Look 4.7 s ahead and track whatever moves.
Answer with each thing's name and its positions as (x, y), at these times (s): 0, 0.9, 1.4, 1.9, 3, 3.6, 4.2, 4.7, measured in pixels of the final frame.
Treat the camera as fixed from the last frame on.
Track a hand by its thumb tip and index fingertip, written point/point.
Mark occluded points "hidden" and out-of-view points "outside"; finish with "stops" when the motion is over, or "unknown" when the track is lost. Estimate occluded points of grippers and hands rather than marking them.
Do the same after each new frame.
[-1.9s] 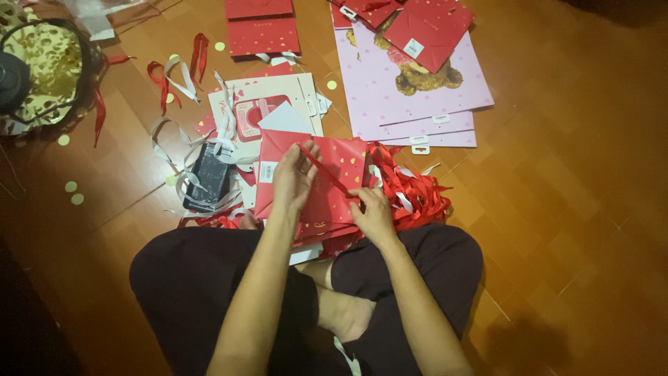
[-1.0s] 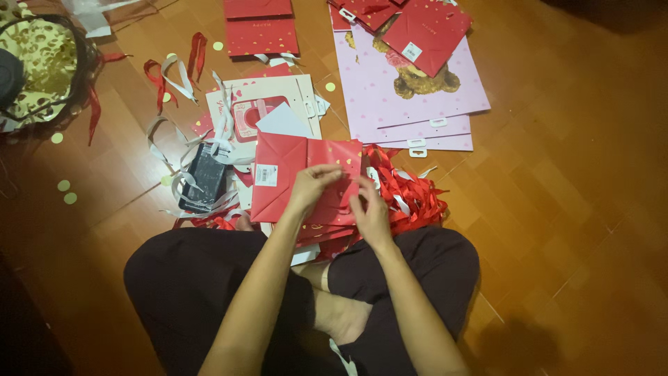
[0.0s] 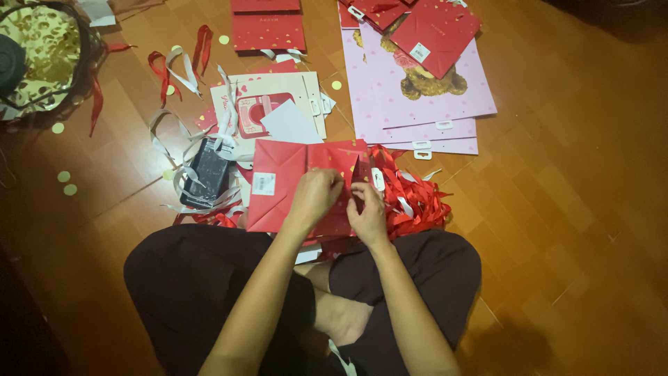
red gift bag with gold hearts: (307, 188) (306, 193) (306, 193) (305, 192) (313, 194) (325, 194) (329, 199) (334, 202)
red ribbon handle: (343, 190) (332, 201) (343, 197) (362, 190) hidden hidden (366, 193) (344, 195)
left hand: (339, 182)/(337, 182) (320, 157)/(338, 179) (324, 163)/(338, 178) (337, 178)/(336, 187) (354, 217)/(344, 207) (338, 207)/(325, 204) (322, 205)/(309, 204) (327, 204)/(316, 204)
right hand: (350, 198)/(353, 185) (354, 196)/(356, 190) (374, 190)/(374, 188) (405, 180)/(402, 177) (344, 209)/(343, 199) (345, 221)/(352, 184) (407, 210)/(404, 195) (388, 249)/(419, 201)

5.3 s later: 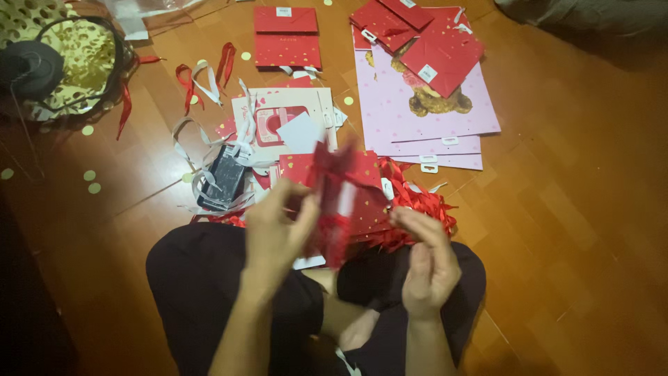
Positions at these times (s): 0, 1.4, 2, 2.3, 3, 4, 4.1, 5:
red gift bag with gold hearts: (332, 204) (260, 123) stops
red gift bag with gold hearts: (355, 194) (329, 199) (324, 201) (326, 200) (322, 201) stops
red ribbon handle: hidden hidden hidden hidden (378, 211) (400, 210) (383, 208) (369, 221)
left hand: (311, 195)/(304, 194) (375, 215)/(366, 198) (379, 211)/(356, 200) (378, 213)/(357, 198) (364, 208)/(357, 189) (363, 208)/(355, 206) (360, 207)/(352, 206) (359, 207)/(355, 212)
right hand: (417, 245)/(402, 222) (387, 191)/(386, 185) (380, 199)/(376, 194) (403, 173)/(399, 167) (383, 201)/(376, 209) (416, 196)/(415, 190) (396, 198)/(393, 189) (372, 207)/(373, 201)

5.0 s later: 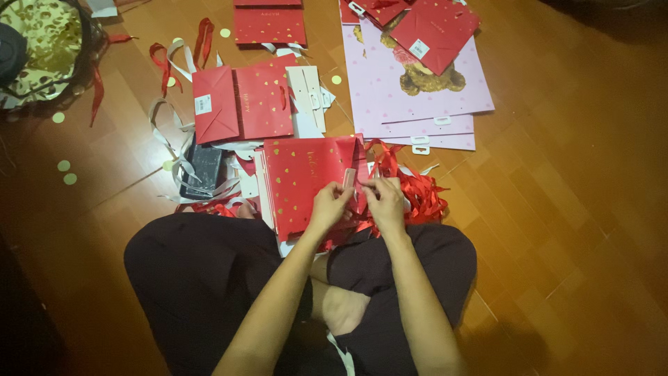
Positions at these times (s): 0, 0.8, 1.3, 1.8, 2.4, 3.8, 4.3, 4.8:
heart-shaped gift tag: hidden hidden hidden hidden hidden (238, 141) (319, 165) (320, 174)
left hand: (350, 189)/(347, 194) (347, 188)/(352, 188) (348, 192)/(351, 192) (350, 195)/(356, 191) (353, 195)/(351, 193) (244, 147)/(232, 145) (314, 175)/(305, 177) (321, 172)/(322, 158)
right hand: (364, 189)/(365, 183) (353, 195)/(350, 185) (360, 190)/(362, 188) (360, 195)/(362, 194) (368, 184)/(367, 178) (343, 194)/(345, 189) (351, 188)/(355, 185) (352, 188)/(355, 185)

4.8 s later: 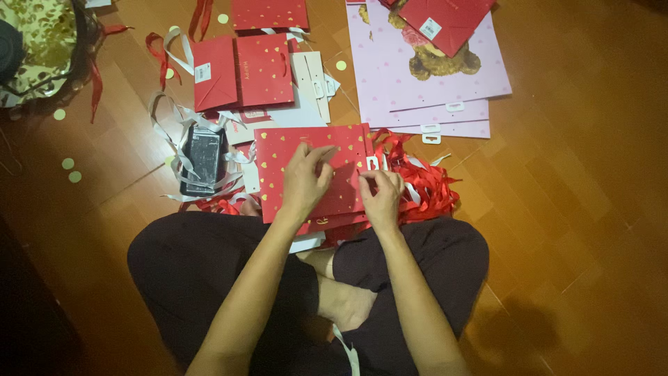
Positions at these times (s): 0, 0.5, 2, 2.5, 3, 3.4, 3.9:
red ribbon handle: hidden hidden (356, 182) (351, 172) (324, 158) (323, 164) (342, 190)
heart-shaped gift tag: (327, 167) (349, 173) (349, 190) (345, 195) stops
left hand: (327, 165)/(329, 151) (351, 176)/(351, 152) (353, 175)/(351, 172) (337, 156)/(338, 154) (279, 136)/(281, 136) (296, 127)/(296, 128) (337, 150)/(338, 145)
right hand: (360, 180)/(363, 177) (358, 181)/(361, 176) (361, 193)/(364, 181) (354, 191)/(359, 180) (353, 191)/(358, 181) (341, 200)/(343, 192) (370, 176)/(367, 168)

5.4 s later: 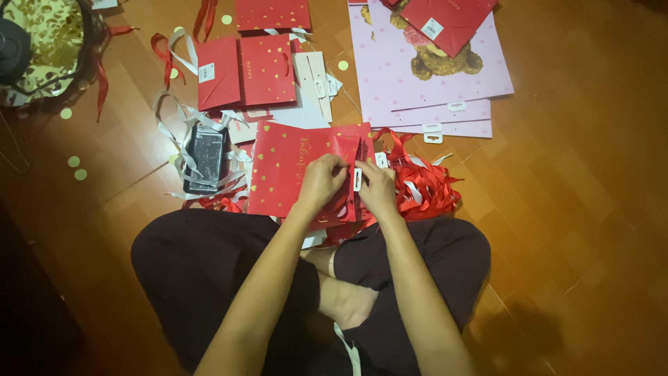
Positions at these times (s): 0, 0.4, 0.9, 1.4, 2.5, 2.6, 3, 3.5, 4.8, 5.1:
red gift bag with gold hearts: (306, 171) (307, 174) (319, 174) (324, 173) (323, 176) (320, 170) (317, 169) (314, 166) (313, 167) (307, 168)
red ribbon handle: (340, 198) (342, 198) (345, 182) (359, 180) hidden hidden (363, 177) (363, 176) (354, 175) (361, 177)
heart-shaped gift tag: hidden (339, 211) (352, 203) hidden hidden hidden (347, 202) (348, 197) hidden hidden
left hand: (343, 170)/(343, 165) (346, 163)/(348, 164) (334, 150)/(348, 158) (374, 196)/(359, 166) (368, 206)/(368, 165) (364, 205)/(365, 165) (396, 226)/(400, 182) (397, 229)/(394, 184) (354, 201)/(349, 163) (344, 194)/(341, 173)
right hand: (362, 179)/(357, 163) (359, 172)/(359, 164) (381, 162)/(379, 161) (430, 158)/(427, 156) (362, 185)/(358, 176) (384, 171)/(377, 167) (381, 177)/(377, 166) (375, 186)/(373, 177) (393, 178)/(394, 162) (378, 187)/(380, 171)

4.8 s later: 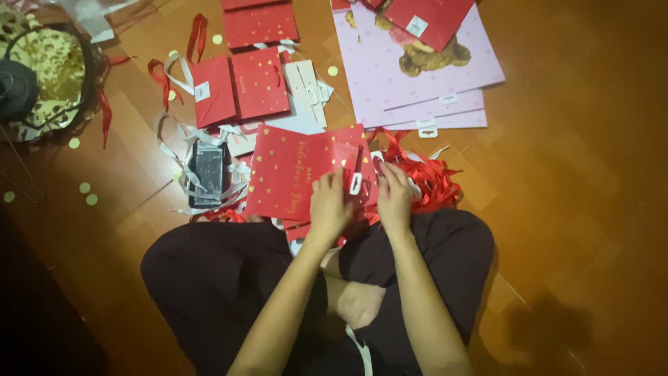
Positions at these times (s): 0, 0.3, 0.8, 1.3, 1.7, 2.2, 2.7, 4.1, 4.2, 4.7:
red gift bag with gold hearts: (305, 175) (299, 178) (322, 177) (315, 191) (280, 185) (282, 177) (292, 180) (301, 178) stops
red ribbon handle: (345, 180) (351, 181) (336, 180) (310, 180) hidden hidden hidden hidden hidden hidden
red ribbon handle: hidden hidden hidden hidden hidden (395, 177) (377, 192) (339, 205) (338, 207) (344, 210)
left hand: (348, 205)/(339, 168) (337, 199)/(332, 179) (340, 219)/(345, 189) (272, 197)/(268, 182) (273, 191)/(272, 179) (338, 199)/(329, 169) (333, 187)/(329, 187) (328, 185)/(328, 181) (329, 184)/(328, 182) (336, 193)/(336, 193)
right hand: (383, 179)/(382, 164) (368, 188)/(368, 173) (342, 184)/(341, 177) (339, 222)/(326, 215) (335, 179)/(345, 188) (388, 174)/(395, 163) (374, 176)/(378, 172) (339, 193)/(339, 187) (338, 198)/(338, 193) (346, 201)/(347, 199)

